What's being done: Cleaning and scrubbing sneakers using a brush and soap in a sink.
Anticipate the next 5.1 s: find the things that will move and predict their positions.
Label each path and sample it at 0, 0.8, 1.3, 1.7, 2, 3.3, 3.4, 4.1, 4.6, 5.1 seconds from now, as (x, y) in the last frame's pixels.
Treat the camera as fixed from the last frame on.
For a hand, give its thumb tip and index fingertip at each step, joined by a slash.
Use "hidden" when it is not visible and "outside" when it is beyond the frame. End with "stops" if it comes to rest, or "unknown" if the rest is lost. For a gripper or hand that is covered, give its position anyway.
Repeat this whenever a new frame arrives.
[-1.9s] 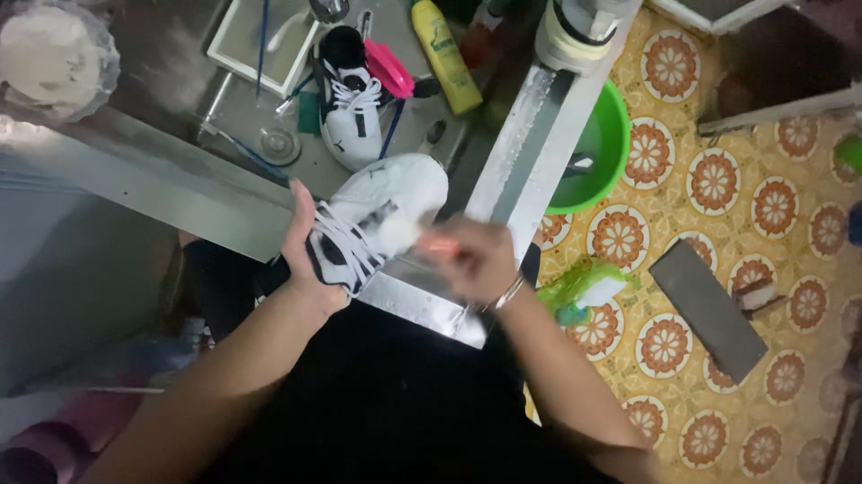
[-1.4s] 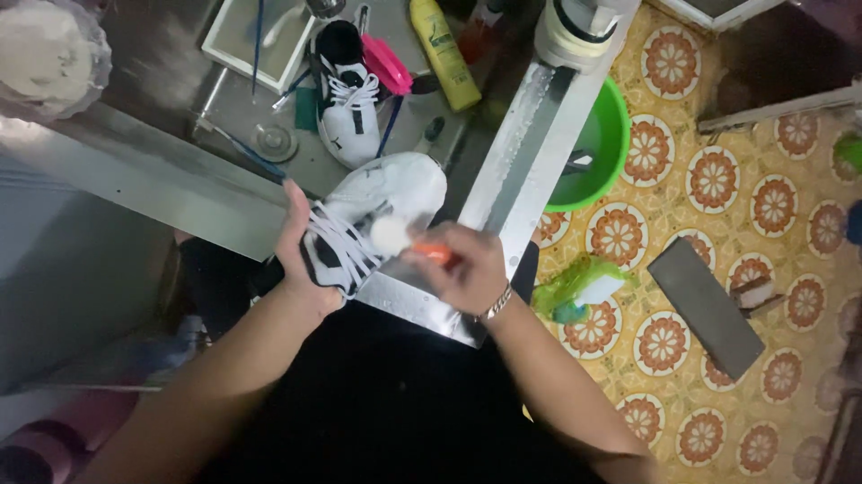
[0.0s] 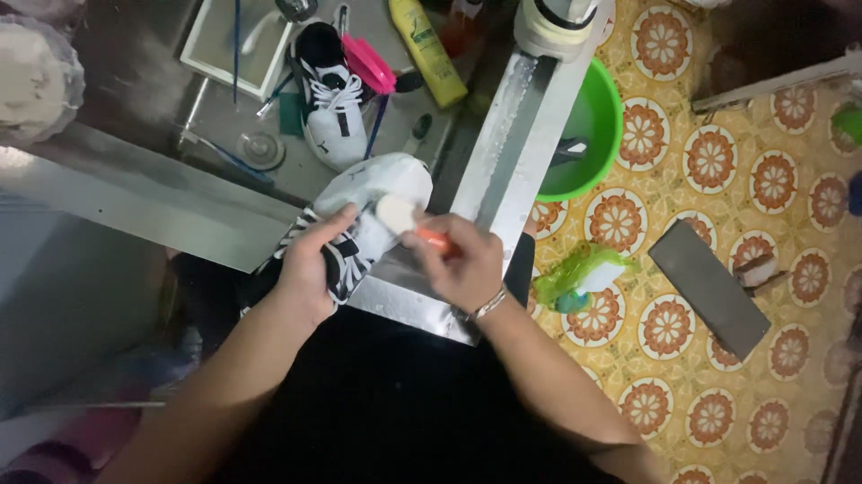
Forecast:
white and black sneaker: (350, 229) (347, 225) (356, 214) (356, 232) (371, 223) (368, 236) (370, 230) (373, 239) (366, 231) (363, 244)
orange and white scrub brush: (416, 227) (401, 247) (411, 220) (409, 236) (439, 230) (407, 227) (385, 239) (405, 254) (392, 264) (446, 215)
left hand: (349, 209)/(371, 200) (343, 213)/(363, 201) (313, 199)/(351, 187) (250, 192)/(350, 165) (260, 197)/(380, 184) (284, 184)/(400, 195) (279, 181)/(394, 188) (296, 211)/(414, 211) (297, 214)/(404, 208) (291, 219)/(395, 200)
right hand: (427, 229)/(431, 216) (418, 239)/(421, 223) (415, 230)/(424, 219) (410, 242)/(422, 225) (435, 235)/(446, 226) (392, 251)/(402, 232) (376, 253)/(391, 234) (406, 263)/(418, 244) (393, 275)/(406, 257) (428, 238)/(436, 230)

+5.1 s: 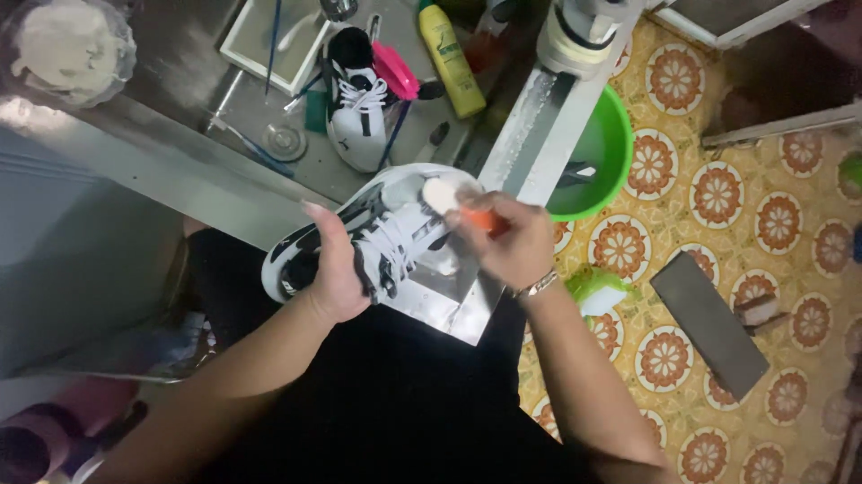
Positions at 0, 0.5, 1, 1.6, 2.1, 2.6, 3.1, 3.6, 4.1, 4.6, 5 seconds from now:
white and black sneaker: (379, 231) (378, 224) (390, 213) (388, 213) (386, 217) (386, 213) (390, 215) (391, 210) (366, 219) (362, 231) (359, 231)
orange and white scrub brush: (462, 210) (401, 258) (374, 284) (396, 253) (432, 222) (405, 251) (461, 196) (406, 228) (452, 204) (433, 213) (391, 235)
left hand: (313, 200)/(413, 192) (309, 180)/(436, 198) (287, 171)/(421, 172) (294, 166)/(422, 168) (290, 174)/(418, 173) (287, 169)/(421, 171) (290, 165)/(420, 178) (301, 175)/(410, 193) (400, 284)/(427, 251) (425, 309)/(416, 219) (427, 305)/(421, 227)
right hand: (443, 230)/(451, 223) (405, 264)/(407, 241) (390, 273)/(397, 254) (395, 268)/(408, 249) (427, 246)/(438, 225) (404, 265)/(417, 246) (446, 222)/(456, 206) (416, 226)/(431, 217) (441, 224)/(459, 217) (415, 232)/(426, 219) (388, 250)/(402, 232)

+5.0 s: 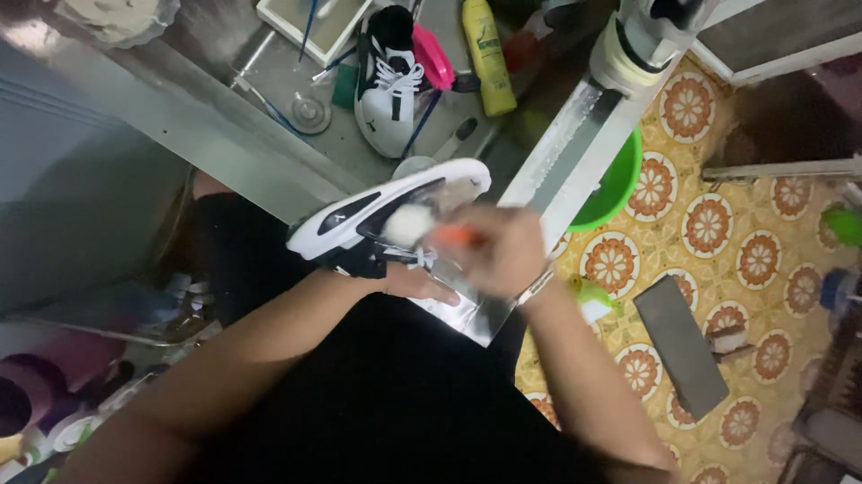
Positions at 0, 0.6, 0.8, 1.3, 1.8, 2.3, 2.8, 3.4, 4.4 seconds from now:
white and black sneaker: (384, 221) (355, 148) (342, 178) (360, 222) (392, 226) (379, 236) (378, 238) (374, 240) (395, 191)
orange and white scrub brush: (435, 230) (465, 199) (474, 191) (492, 171) (467, 208) (466, 217) (486, 209) (500, 161) (450, 220)
left hand: (445, 301)/(445, 222) (279, 110)/(348, 96) (373, 150)/(394, 143) (363, 224)/(365, 229) (380, 224)/(373, 213) (371, 210)/(357, 195) (362, 235)/(337, 203) (362, 225)/(364, 236) (381, 192)/(385, 204)
right hand: (431, 245)/(447, 228) (421, 197)/(433, 200) (406, 201)/(400, 172) (492, 184)/(492, 174) (433, 251)/(461, 229) (430, 262)/(457, 232) (437, 246)/(475, 233) (482, 182)/(491, 184) (444, 231)/(456, 216)

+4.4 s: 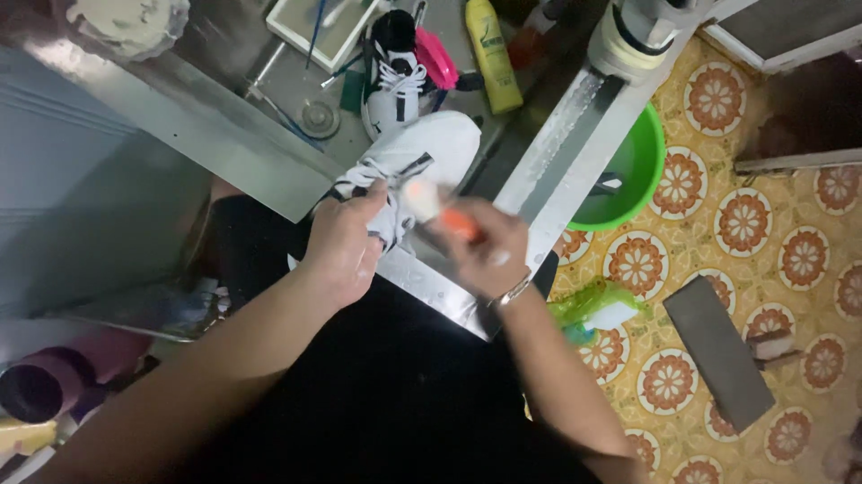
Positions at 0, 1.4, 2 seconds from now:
left hand: (377, 186)/(381, 198) (367, 175)/(410, 175) (361, 176)/(401, 182)
right hand: (435, 224)/(448, 209) (443, 221)/(457, 203) (438, 236)/(437, 225)

